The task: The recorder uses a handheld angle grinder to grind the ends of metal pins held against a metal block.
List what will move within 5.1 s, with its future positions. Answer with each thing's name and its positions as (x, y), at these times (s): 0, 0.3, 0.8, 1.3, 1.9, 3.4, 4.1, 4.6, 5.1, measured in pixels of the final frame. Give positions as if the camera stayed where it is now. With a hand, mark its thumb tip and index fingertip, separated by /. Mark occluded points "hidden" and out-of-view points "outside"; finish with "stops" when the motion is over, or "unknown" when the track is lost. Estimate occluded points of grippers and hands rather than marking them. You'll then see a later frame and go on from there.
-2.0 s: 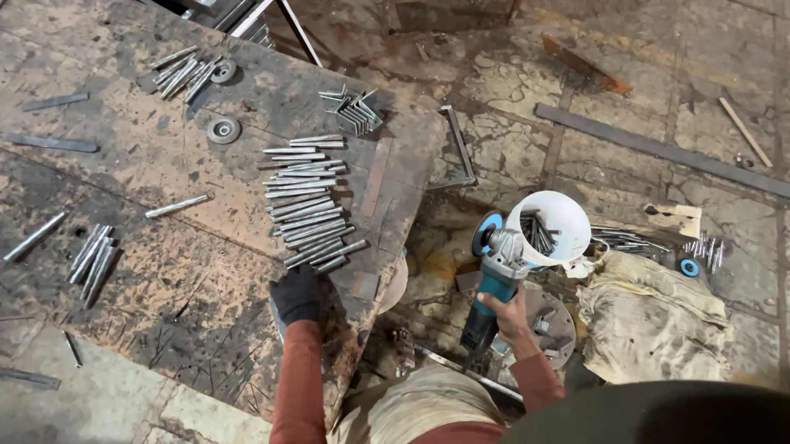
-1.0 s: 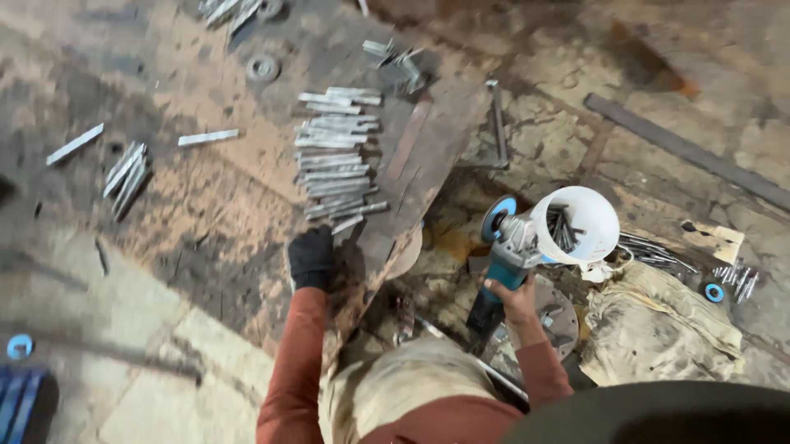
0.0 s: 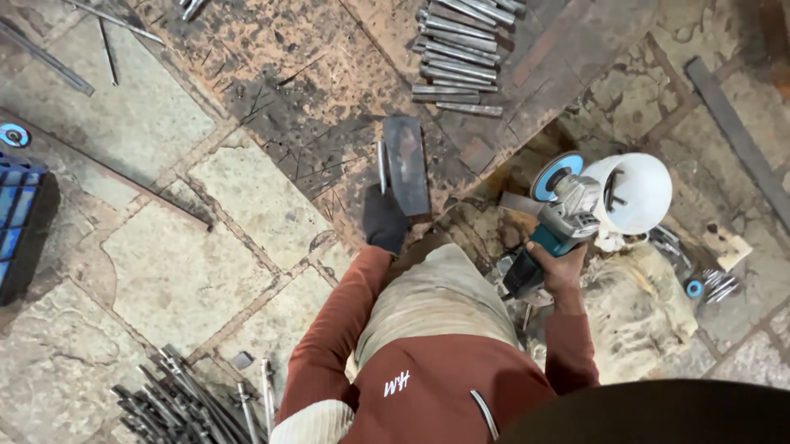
teal angle grinder with blue disc: (557, 232) (560, 223) (520, 201) (503, 190) (496, 183) (478, 183) stops
short steel pin: (383, 168) (417, 170) (420, 179) (427, 183) (431, 188) (427, 191) stops
left hand: (387, 188)/(383, 187) (411, 199)/(415, 199) (399, 200)/(410, 205) (407, 203)/(413, 203) (413, 204)/(413, 200) stops
right hand: (531, 244)/(545, 226) (533, 236)/(544, 217) (508, 225)/(518, 187) (497, 214)/(507, 170) (496, 213)/(498, 172) (481, 213)/(480, 164) stops

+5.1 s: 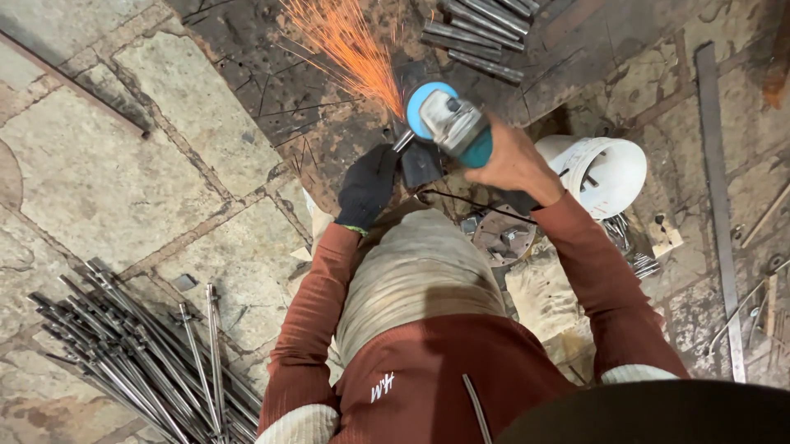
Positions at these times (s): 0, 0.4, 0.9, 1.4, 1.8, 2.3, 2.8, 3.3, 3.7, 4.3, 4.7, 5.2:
teal angle grinder with blue disc: (469, 141) (462, 144) (459, 147) (458, 146) (515, 117) (474, 175) (462, 179) (470, 167) (470, 168) (474, 168) (474, 173) (463, 172)
short steel pin: (405, 141) (401, 145) (400, 147) (402, 149) (420, 128) (418, 125) (433, 107) (408, 143) (408, 144) (414, 138) (420, 126) (408, 144)
left hand: (393, 152)/(395, 149) (392, 152)/(394, 150) (395, 156)/(393, 149) (398, 159)/(394, 147) (396, 156)/(394, 147) (396, 156)/(395, 147) (401, 158)/(397, 152) (402, 158)/(400, 159) (401, 157)/(399, 158) (402, 157)/(403, 159) (399, 156)/(403, 166) (403, 155)/(402, 156)
right hand: (467, 173)/(472, 111) (462, 176)/(480, 113) (460, 180)/(471, 123) (457, 179)/(466, 119) (500, 148)/(521, 101) (464, 206)/(479, 170) (454, 204)/(471, 148) (456, 190)/(473, 151) (458, 194)/(472, 151) (458, 194)/(472, 158) (460, 197)/(474, 151) (451, 198)/(466, 158)

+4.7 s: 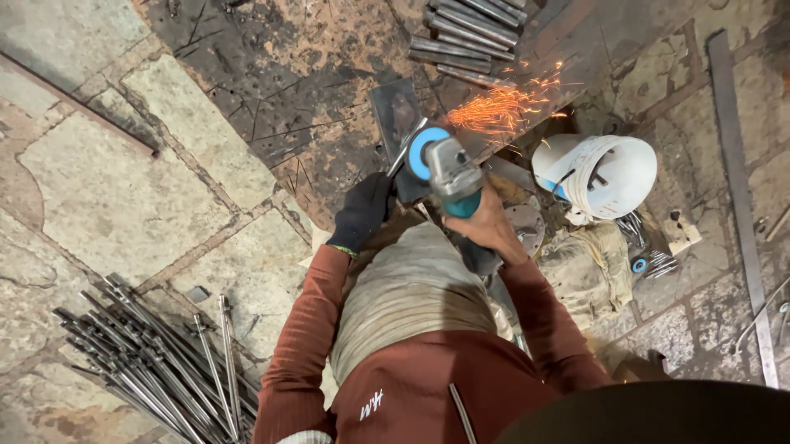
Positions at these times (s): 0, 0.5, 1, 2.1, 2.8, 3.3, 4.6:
teal angle grinder with blue disc: (459, 194) (450, 192) (458, 186) (449, 190) (474, 176) (476, 170) (465, 152)
short steel pin: (406, 148) (395, 165) (400, 162) (395, 165) (407, 145) (401, 147) (401, 161)
right hand: (446, 218)/(459, 172) (439, 218)/(453, 178) (441, 213)/(453, 182) (439, 218)/(456, 177) (455, 201)/(470, 176) (461, 198)/(475, 161) (462, 188)/(467, 154)

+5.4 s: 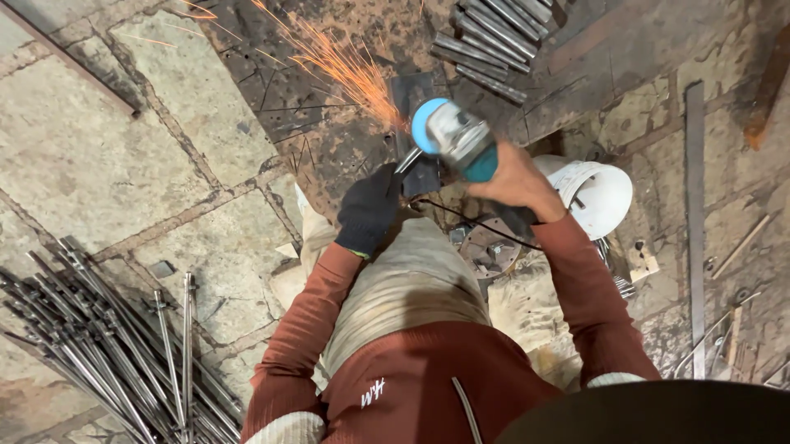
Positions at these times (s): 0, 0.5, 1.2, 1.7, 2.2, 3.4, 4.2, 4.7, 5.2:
teal angle grinder with blue disc: (473, 154) (471, 155) (502, 167) (485, 159) (502, 148) (469, 166) (459, 163) (467, 164) (477, 152)
right hand: (470, 189)/(475, 148) (467, 190)/(476, 142) (487, 193)/(502, 156) (476, 185)/(496, 141) (488, 177)/(506, 131) (462, 194)/(472, 148) (455, 196)/(466, 125) (463, 196)/(469, 150) (472, 188)/(476, 143)

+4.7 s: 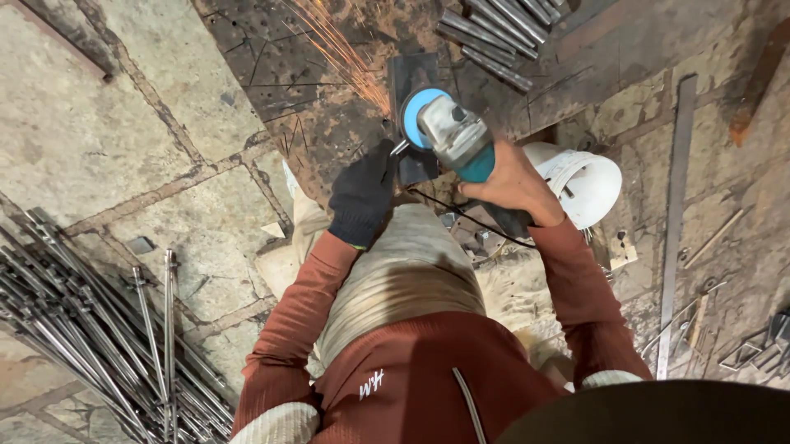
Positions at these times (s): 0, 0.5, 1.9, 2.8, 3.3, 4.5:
teal angle grinder with blue disc: (469, 153) (479, 141) (484, 136) (464, 189) (464, 178) (464, 180)
right hand: (463, 187)/(471, 138) (472, 178)/(478, 131) (477, 171)/(487, 126) (451, 214)/(459, 183) (446, 204)/(461, 175) (448, 208)/(464, 174)

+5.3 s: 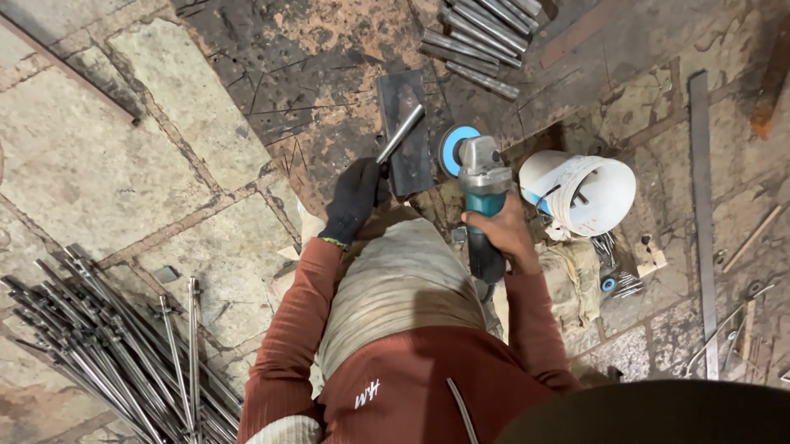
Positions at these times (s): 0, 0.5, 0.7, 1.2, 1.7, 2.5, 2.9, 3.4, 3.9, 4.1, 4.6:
teal angle grinder with blue disc: (485, 192) (483, 160) (488, 138) (470, 147) (455, 149) (475, 122) (465, 146) (452, 151) (447, 155) (475, 136) (464, 152)
short steel pin: (400, 134) (408, 139) (410, 135) (403, 150) (396, 152) (408, 138) (399, 148) (395, 155) (396, 158) (409, 143) (403, 150)
left hand: (376, 166)/(383, 167) (381, 166)/(383, 159) (383, 163)/(387, 160) (388, 166)/(392, 162) stops
right hand: (466, 216)/(475, 200) (465, 187)/(491, 144) (476, 169)/(486, 132) (464, 180)/(476, 128) (455, 180)/(467, 122) (467, 154)/(485, 101) (463, 181)/(473, 133) (450, 184)/(458, 122) (446, 188)/(453, 131) (466, 170)/(478, 131) (458, 184)/(472, 137)

